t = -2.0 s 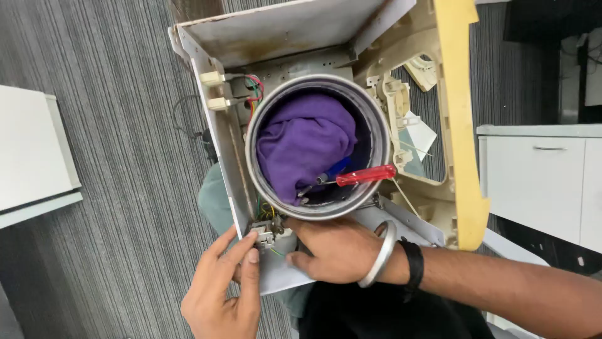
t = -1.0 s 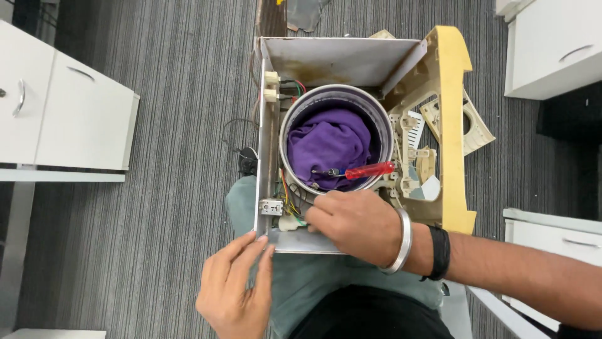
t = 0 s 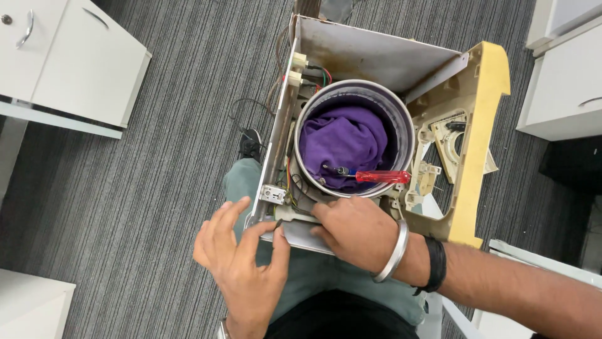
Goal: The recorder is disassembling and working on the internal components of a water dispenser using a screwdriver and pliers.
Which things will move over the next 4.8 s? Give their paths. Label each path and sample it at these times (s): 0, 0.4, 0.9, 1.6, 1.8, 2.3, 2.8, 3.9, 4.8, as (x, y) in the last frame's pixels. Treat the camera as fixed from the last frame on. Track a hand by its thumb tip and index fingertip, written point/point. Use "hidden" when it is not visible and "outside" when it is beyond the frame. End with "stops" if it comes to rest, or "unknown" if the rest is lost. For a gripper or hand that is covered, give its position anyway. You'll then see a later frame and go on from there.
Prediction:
green wire with black connector: (277, 222) (269, 215) (270, 213) (268, 214) (268, 214) (279, 218) (287, 212) (296, 211) (297, 213)
left hand: (281, 230)/(271, 225) (271, 226)/(263, 222) (271, 225)/(264, 219) (264, 222)/(257, 216) (266, 222)/(257, 216) (277, 228)/(272, 218) (255, 220)/(255, 210) (253, 195)/(253, 179) (287, 194)/(258, 166)
right hand: (313, 229)/(323, 219) (309, 230)/(325, 220) (308, 228)/(325, 217) (307, 228)/(324, 216) (305, 227)/(322, 216) (279, 228)/(283, 220) (300, 215)/(303, 211) (312, 222)/(308, 212) (314, 227)/(316, 218)

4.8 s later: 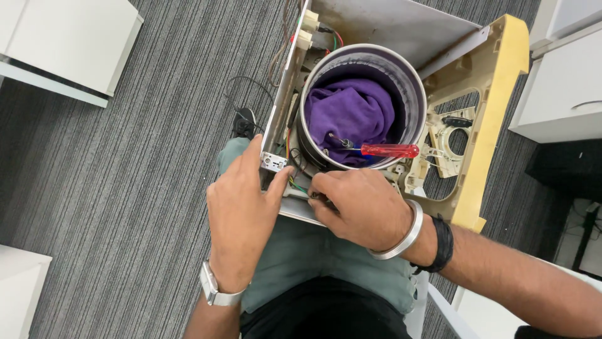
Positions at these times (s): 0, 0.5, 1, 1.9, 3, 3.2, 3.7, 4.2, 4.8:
green wire with black connector: (300, 188) (300, 184) (299, 183) (296, 165) stops
white plastic pipe fitting: (293, 192) (293, 192) (293, 192) (293, 192) (299, 156) (342, 186) (360, 177) stops
left hand: (290, 169)/(262, 137) (254, 170)/(251, 155) (256, 166)/(252, 152) (256, 151)/(253, 137) (267, 159)/(254, 138) (266, 160)/(254, 136) (264, 162)/(253, 141) (267, 169)/(254, 146) (275, 176)/(250, 143)
right hand: (315, 205)/(318, 197) (314, 194)/(312, 188) (312, 197)/(313, 191) (324, 196)/(323, 192) (321, 197)/(320, 194) (349, 217)/(343, 196) (402, 223)/(367, 209) (391, 217)/(366, 203) (387, 210)/(367, 201)

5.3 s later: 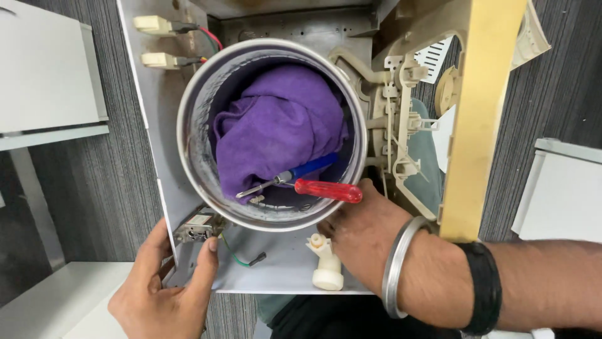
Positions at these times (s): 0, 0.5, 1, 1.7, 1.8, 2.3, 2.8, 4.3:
left hand: (211, 242)/(173, 213) (198, 275)/(142, 252) (180, 303)/(122, 278) (201, 284)/(204, 277) (195, 304)/(188, 276) (155, 292)/(92, 237) (89, 288)/(92, 218) (198, 195)/(222, 184)
right hand: (350, 247)/(333, 226) (349, 233)/(329, 214) (325, 177)/(313, 168) (360, 186)/(347, 176) (368, 199)/(354, 189) (419, 233)/(402, 220) (442, 271)/(424, 254) outside/(338, 313)

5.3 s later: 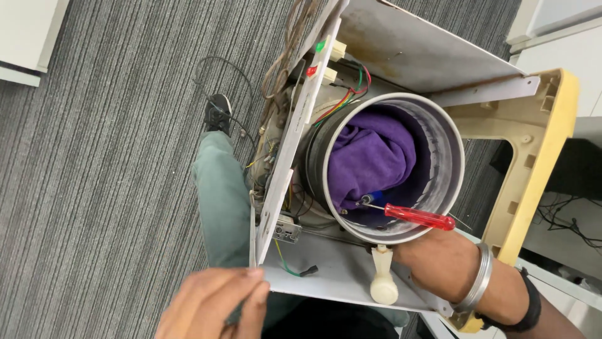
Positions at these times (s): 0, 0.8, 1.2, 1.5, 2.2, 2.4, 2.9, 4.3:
left hand: (264, 277)/(251, 271) (273, 264)/(262, 257) (295, 239)/(306, 207) (286, 203)/(291, 188) (285, 264)/(303, 229) (283, 288)/(298, 257) (284, 296)/(292, 290) (311, 252)/(319, 241)
right hand: (407, 254)/(375, 240) (385, 292)/(349, 231) (406, 284)/(357, 256) (404, 279)/(367, 245) (406, 276)/(365, 249) (411, 276)/(381, 256) (399, 282)/(375, 263) (397, 298)/(384, 267)

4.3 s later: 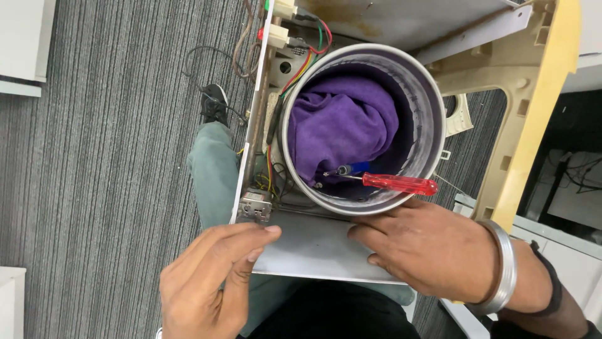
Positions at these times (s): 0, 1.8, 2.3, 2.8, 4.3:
left hand: (262, 240)/(266, 229) (254, 131)/(259, 131) (256, 124)/(258, 131) (254, 125)/(258, 131) (241, 138)/(248, 131)

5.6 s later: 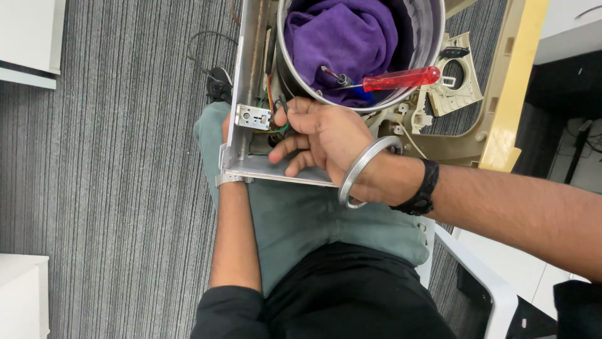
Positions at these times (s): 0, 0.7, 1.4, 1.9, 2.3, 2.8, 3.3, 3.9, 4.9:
green wire with black connector: (284, 118) (272, 151) (265, 139) (244, 116) (240, 103) (249, 87) (274, 77) hidden hidden
left hand: (244, 113)/(251, 112) (246, 115)/(249, 109) (242, 109)/(252, 106) (243, 105)/(254, 101) (242, 102)/(252, 98) (192, 62)/(209, 48) (237, 51)/(263, 49) (264, 53)/(275, 52) (266, 58)/(270, 37)
right hand: (293, 110)/(279, 122) (285, 152)/(284, 158) (276, 149)/(275, 139) (249, 130)/(248, 114) (250, 119)/(241, 104) (265, 110)/(250, 83) (290, 101)/(276, 72) (297, 101)/(293, 96) (299, 106)/(305, 106)

